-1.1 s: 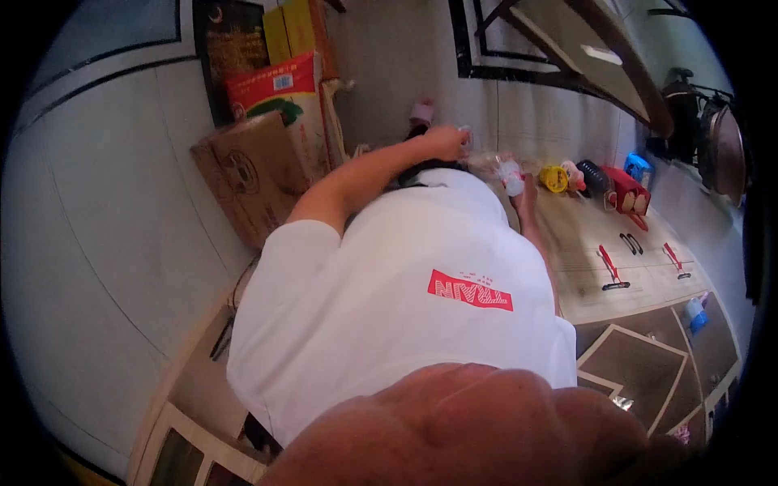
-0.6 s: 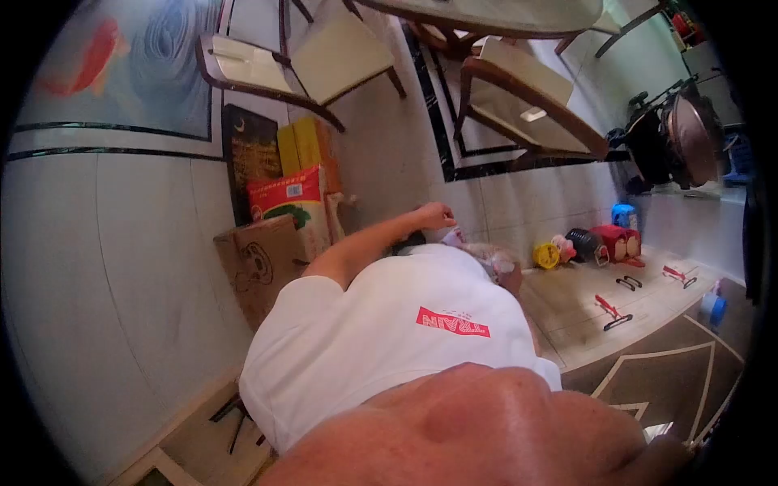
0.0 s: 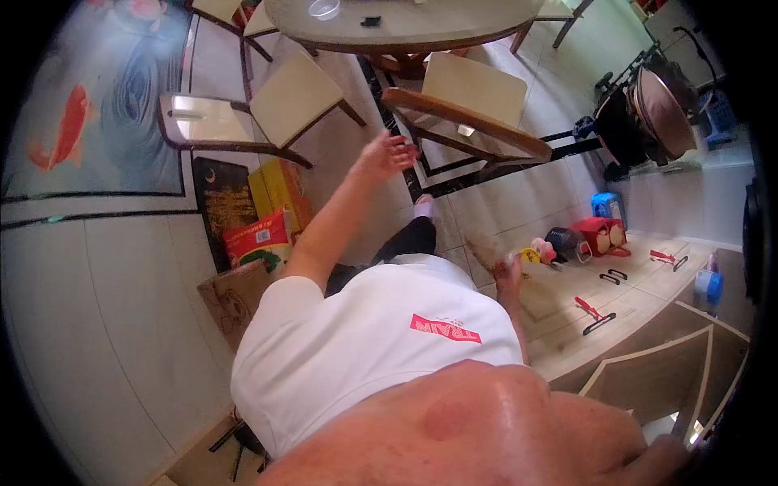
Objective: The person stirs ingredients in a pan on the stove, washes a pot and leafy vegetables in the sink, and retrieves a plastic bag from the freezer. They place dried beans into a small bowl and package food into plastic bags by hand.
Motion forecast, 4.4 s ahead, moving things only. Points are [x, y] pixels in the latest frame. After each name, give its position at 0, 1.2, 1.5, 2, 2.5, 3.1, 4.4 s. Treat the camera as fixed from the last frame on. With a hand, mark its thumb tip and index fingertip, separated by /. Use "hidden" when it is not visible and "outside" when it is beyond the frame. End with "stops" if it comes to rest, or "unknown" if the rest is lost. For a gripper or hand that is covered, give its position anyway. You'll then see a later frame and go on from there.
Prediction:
clear plastic bag with red print and food inside: [491, 256] [545, 132] [556, 138] [617, 147] [597, 71] [576, 20] outside
left hand: [388, 129]/[406, 140] [378, 29]/[342, 32] [469, 31]/[451, 32] [539, 81]/[526, 81] [507, 93]/[493, 98] [574, 22]/[560, 18] outside
right hand: [521, 253]/[507, 258] [561, 136]/[547, 141] [573, 140]/[565, 143] [608, 137]/[606, 143] [607, 75]/[606, 75] [580, 19]/[579, 23] outside

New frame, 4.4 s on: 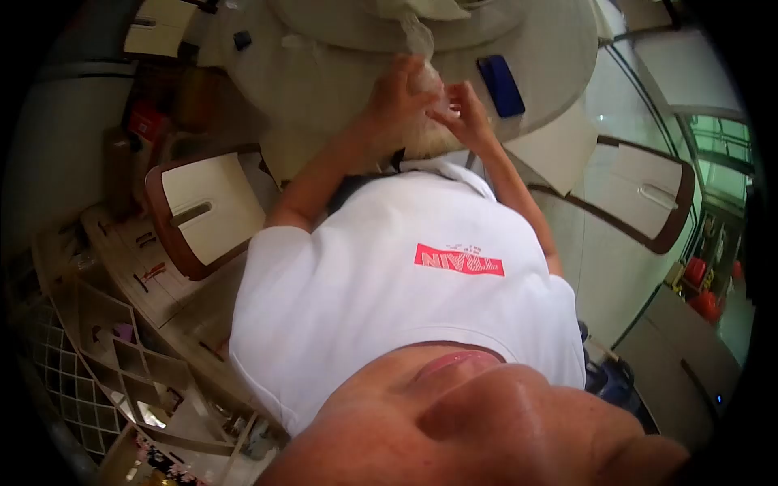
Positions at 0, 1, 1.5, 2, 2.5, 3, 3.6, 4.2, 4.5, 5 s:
clear plastic bag with red print and food inside: [422, 103] [418, 117] [413, 126] [567, 197] [605, 336] [663, 326] [673, 266] [690, 277] [705, 268] [719, 256]
left hand: [434, 96]/[421, 58] [419, 80]/[415, 70] [420, 93]/[415, 82] [576, 183]/[580, 181] [627, 283]/[630, 281] [661, 299]/[665, 302] [681, 246]/[684, 240] [695, 264]/[693, 254] [704, 271]/[701, 264] [720, 251]/[718, 252]
right hand: [431, 109]/[444, 88] [413, 103]/[422, 86] [430, 111]/[429, 101] [552, 202]/[570, 199] [629, 329]/[628, 328] [679, 322]/[676, 323] [678, 277]/[676, 278] [701, 276]/[700, 278] [710, 274]/[709, 275] [725, 261]/[724, 261]

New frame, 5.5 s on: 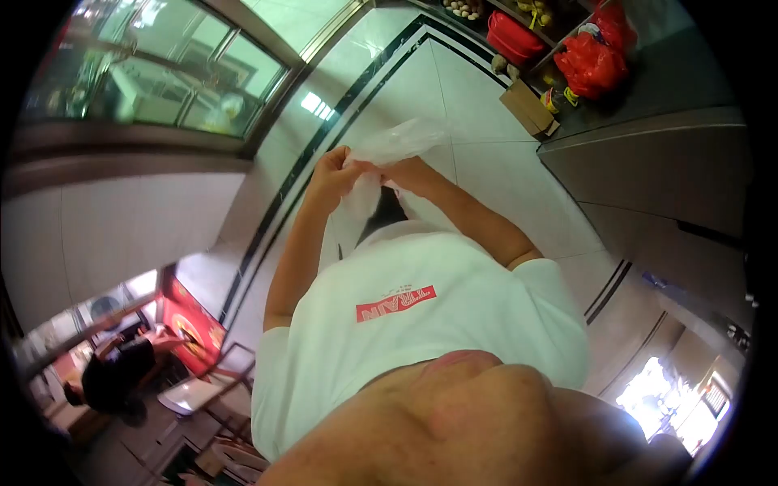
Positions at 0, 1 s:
clear plastic bag with red print and food inside: [371, 170] outside
left hand: [361, 158]/[358, 159] outside
right hand: [364, 158]/[359, 152] outside

